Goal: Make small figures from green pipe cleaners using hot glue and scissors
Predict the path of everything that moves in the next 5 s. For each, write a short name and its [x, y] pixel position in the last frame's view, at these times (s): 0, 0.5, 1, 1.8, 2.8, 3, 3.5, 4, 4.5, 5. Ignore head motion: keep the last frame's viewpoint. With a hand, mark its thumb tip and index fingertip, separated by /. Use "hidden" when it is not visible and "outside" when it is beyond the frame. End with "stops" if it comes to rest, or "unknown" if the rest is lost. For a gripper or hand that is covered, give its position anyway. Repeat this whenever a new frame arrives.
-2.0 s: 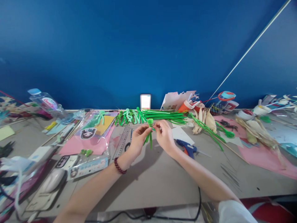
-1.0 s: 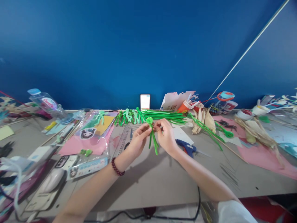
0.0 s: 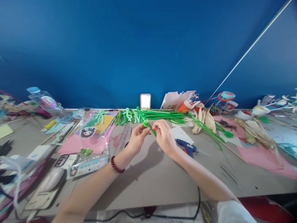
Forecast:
green pipe cleaner figure with coiled head: [150, 127] [151, 129] [151, 128] [155, 134] [153, 129] [153, 127] [148, 128] [146, 130] [154, 132] [153, 130]
left hand: [152, 128]/[152, 127] [155, 130]/[151, 128] [152, 128]/[151, 126] [152, 129]/[152, 130] [153, 129]/[151, 129] [153, 128]/[152, 125] [153, 130]/[152, 127] [148, 131]/[150, 133] [149, 132]/[152, 134] [150, 129]/[151, 132]
right hand: [157, 127]/[154, 131] [156, 125]/[155, 129] [155, 126]/[154, 130] [150, 129]/[151, 132] [155, 125]/[155, 129] [155, 124]/[155, 128] [154, 128]/[151, 131] [152, 130]/[151, 133] [154, 129]/[154, 132] [152, 131]/[150, 127]

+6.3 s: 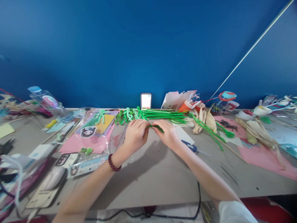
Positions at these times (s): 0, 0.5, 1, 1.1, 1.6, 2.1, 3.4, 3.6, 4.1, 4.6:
left hand: [147, 127]/[150, 127] [147, 127]/[150, 127] [147, 128]/[150, 129] [147, 129]/[150, 129] [148, 130]/[152, 131] [148, 124]/[148, 119] [151, 129]/[152, 119] stops

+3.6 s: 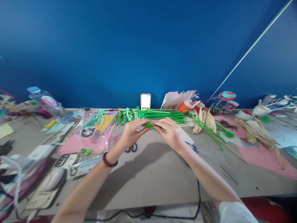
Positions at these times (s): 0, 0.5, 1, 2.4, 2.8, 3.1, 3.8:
right hand: [156, 127]/[152, 125] [156, 127]/[152, 127] [156, 128]/[150, 127] [151, 131]/[149, 129] [154, 130]/[151, 130] stops

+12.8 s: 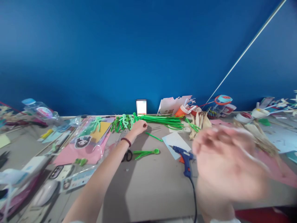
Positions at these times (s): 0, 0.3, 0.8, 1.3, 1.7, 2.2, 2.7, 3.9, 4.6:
thin metal wire: hidden hidden hidden hidden hidden hidden hidden [143, 132] [136, 133]
left hand: [146, 127]/[146, 128] [147, 126]/[147, 128] [147, 127]/[148, 127] [142, 126]/[144, 127] [134, 134]/[136, 133] [137, 135]/[140, 133] [136, 136]/[139, 136] [141, 137]/[141, 129] [135, 136]/[134, 130]
right hand: [226, 140]/[216, 127] [162, 117]/[157, 116] [153, 128]/[150, 127] [151, 127]/[149, 127] [150, 126]/[149, 127] [149, 124]/[147, 125] [148, 125]/[146, 127] [147, 134]/[145, 135] [141, 135]/[139, 137]

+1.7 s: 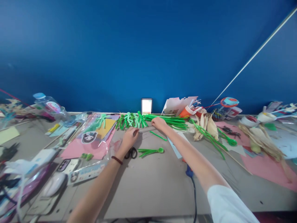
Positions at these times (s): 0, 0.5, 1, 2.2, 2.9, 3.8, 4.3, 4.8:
thin metal wire: hidden hidden hidden [147, 130] [140, 131] [146, 135] [147, 135] [155, 139]
left hand: [138, 132]/[140, 131] [140, 134]/[143, 131] [140, 134]/[143, 135] [146, 135]/[145, 128] [139, 134]/[138, 128] [146, 136]/[147, 128] [148, 137]/[148, 129] [154, 140]/[154, 140]
right hand: [153, 125]/[152, 126] [153, 123]/[150, 124] [151, 124]/[150, 125] [151, 133]/[149, 133] [145, 133]/[143, 135] [146, 136]/[146, 137] [146, 135]/[146, 136] [155, 142]/[156, 143]

